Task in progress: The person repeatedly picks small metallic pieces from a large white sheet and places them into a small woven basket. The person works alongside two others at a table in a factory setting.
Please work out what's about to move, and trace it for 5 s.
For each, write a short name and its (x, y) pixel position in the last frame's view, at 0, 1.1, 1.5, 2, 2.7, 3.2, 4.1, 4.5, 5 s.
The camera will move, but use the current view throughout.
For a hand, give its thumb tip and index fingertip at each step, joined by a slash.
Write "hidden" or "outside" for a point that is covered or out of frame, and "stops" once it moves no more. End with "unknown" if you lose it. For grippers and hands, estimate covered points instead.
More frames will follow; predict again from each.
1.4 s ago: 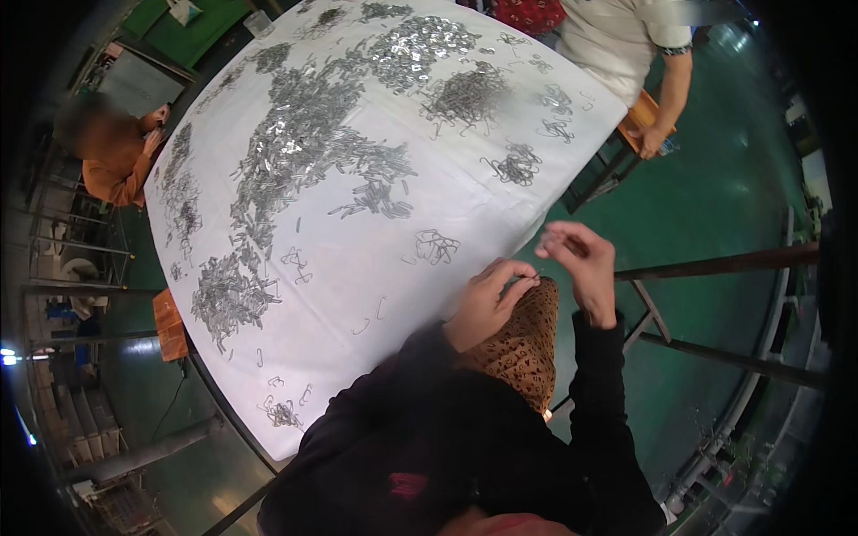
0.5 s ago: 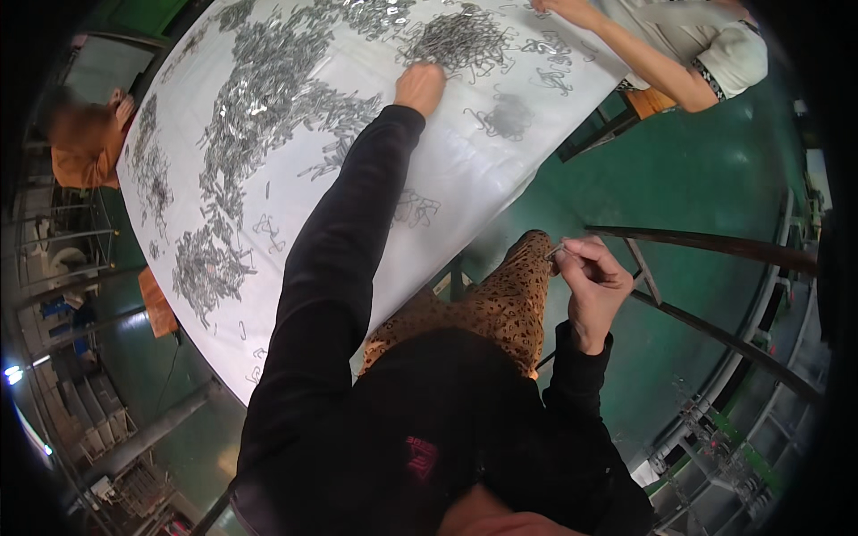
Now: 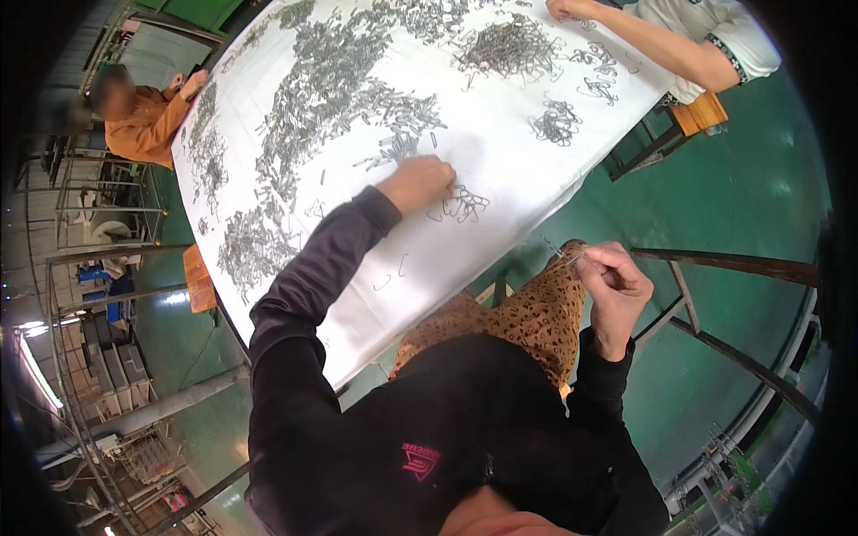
chain of metal hooks and links: (560, 253) (564, 262) (565, 264) (547, 262) (504, 278) (548, 238) (565, 254) (552, 249) (549, 236)
left hand: (449, 184)/(444, 180) (508, 183)/(506, 177) (560, 264)/(563, 259) (529, 268)/(531, 260) (502, 283)/(499, 275) (539, 246)/(537, 235) (472, 88)/(469, 86) (544, 197)/(545, 191) (540, 235)/(541, 227)
right hand: (579, 263)/(585, 251) (571, 288)/(574, 271) (568, 269)/(573, 251) (563, 255)/(564, 236) (446, 162)/(441, 160) (561, 232)/(563, 207) (576, 250)/(579, 238) (563, 248)/(565, 234) (557, 246)/(562, 228)

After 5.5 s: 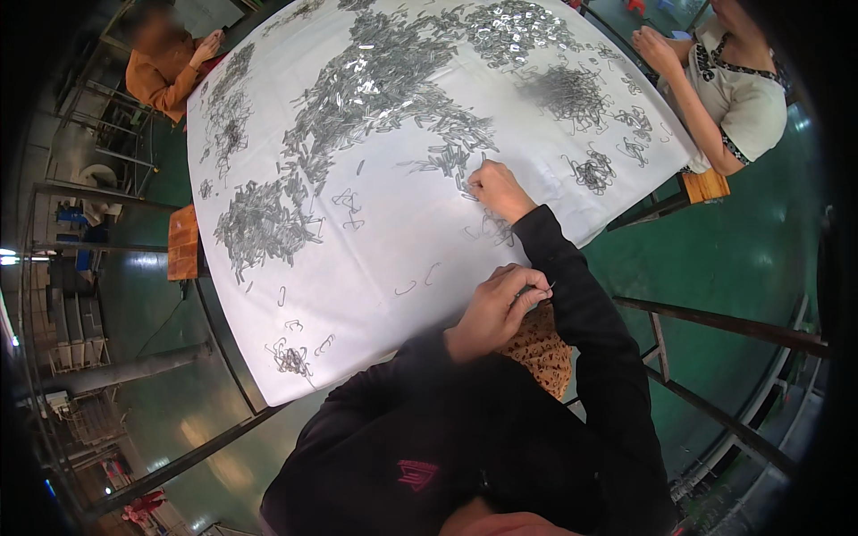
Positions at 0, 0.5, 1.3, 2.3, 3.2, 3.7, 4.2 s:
chain of metal hooks and links: (550, 289) (551, 288) (560, 275) (553, 285) (547, 302) (539, 301) (561, 282)
left hand: (538, 291)/(540, 287) (544, 288)/(544, 285) (523, 259)/(516, 240) (545, 280)/(547, 273) (539, 303)/(538, 298) (534, 302)/(533, 293) (547, 281)/(547, 274)
right hand: (479, 184)/(475, 182) (527, 197)/(524, 184) (582, 275)/(588, 265) (563, 288)/(565, 278) (474, 192)/(469, 188) (498, 194)/(489, 178) (570, 273)/(578, 244)

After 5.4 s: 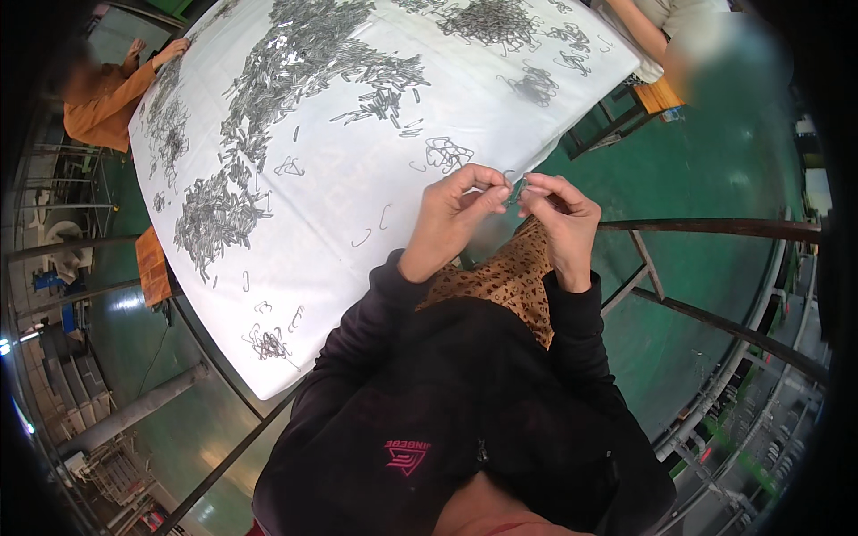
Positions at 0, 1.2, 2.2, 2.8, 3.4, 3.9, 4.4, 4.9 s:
chain of metal hooks and links: (517, 188) (500, 208) (497, 212) (501, 199) (522, 178) (536, 207) hidden hidden
left hand: (500, 192)/(505, 185) (493, 217)/(493, 213) (396, 174)/(383, 152) (337, 164)/(338, 158) (514, 180)/(515, 172) (522, 211)/(522, 205) (490, 234)/(492, 228) (478, 233)/(480, 231)
right hand: (529, 195)/(527, 177) (418, 129)/(409, 124) (539, 192)/(536, 174) (521, 190)/(522, 175) (527, 186)/(528, 173) (506, 122)/(498, 107) (411, 145)/(414, 145) (407, 135)/(397, 122)

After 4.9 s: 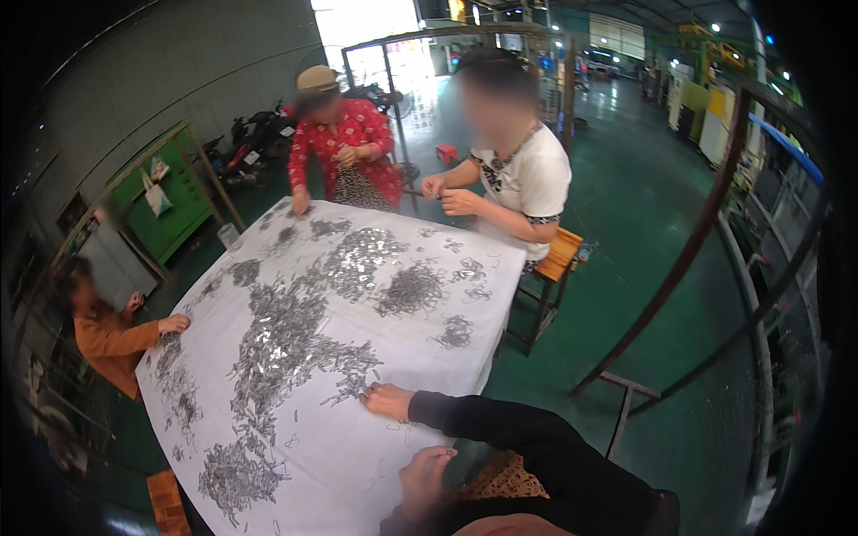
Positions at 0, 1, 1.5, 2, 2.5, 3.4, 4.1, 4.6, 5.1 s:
bent wire hook: (400, 436) (400, 436) (400, 436) (409, 435) (464, 414) hidden hidden hidden hidden
left hand: (447, 456)/(448, 454) (477, 429)/(472, 421) (456, 435)/(449, 420) (408, 439)/(405, 438) (461, 425)/(460, 419) (470, 432)/(468, 427) (458, 436)/(457, 430) (466, 416)/(463, 412) (467, 421)/(462, 418)
right hand: (379, 403)/(369, 395) (479, 412)/(475, 386) (484, 415)/(477, 402) (485, 418)/(478, 401) (483, 417)/(479, 406) (401, 390)/(387, 388) (411, 378)/(395, 360) (476, 397)/(470, 364) (482, 399)/(477, 378)

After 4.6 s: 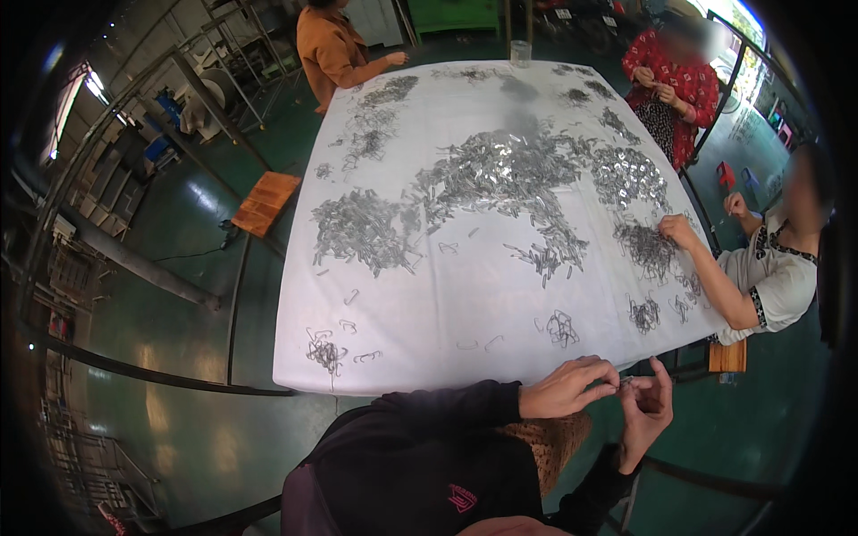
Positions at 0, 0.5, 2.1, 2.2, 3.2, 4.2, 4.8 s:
chain of metal hooks and links: (621, 386) (613, 389) (598, 408) (597, 409) (605, 401) hidden hidden
left hand: (610, 390)/(611, 384) (601, 391)/(600, 385) (450, 250)/(449, 249) (450, 250)/(449, 249) (611, 393)/(612, 387) (621, 426)/(623, 426) (578, 380)/(576, 376)
right hand: (627, 385)/(654, 358) (625, 389)/(642, 373) (624, 409)/(630, 398) (623, 409)/(630, 398) (606, 407)/(615, 395) unknown

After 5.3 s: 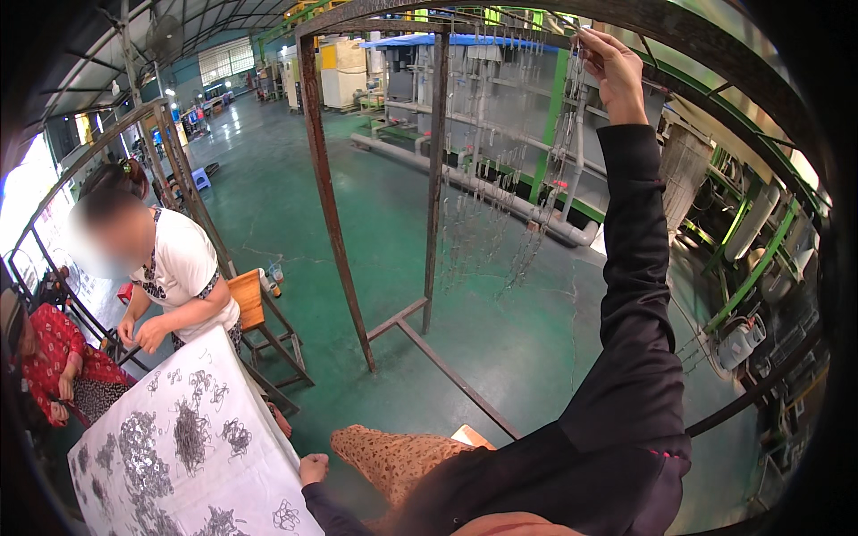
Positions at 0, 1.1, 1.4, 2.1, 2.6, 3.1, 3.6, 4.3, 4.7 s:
thin wire hook: hidden hidden outside outside outside (288, 532) outside outside (285, 510)
flat metal link: hidden hidden hidden hidden hidden hidden hidden (243, 505) (269, 500)
left hand: (324, 455)/(326, 459) (353, 453)/(348, 469) outside outside outside (291, 535)/(285, 535) outside outside (294, 515)/(290, 513)
right hand: (583, 33)/(582, 29) (337, 267)/(335, 242) (299, 270)/(290, 252) (256, 523)/(250, 523) (274, 530)/(267, 533) (289, 526)/(280, 527) (239, 509)/(241, 508) (258, 505)/(255, 509) (268, 495)/(262, 496)

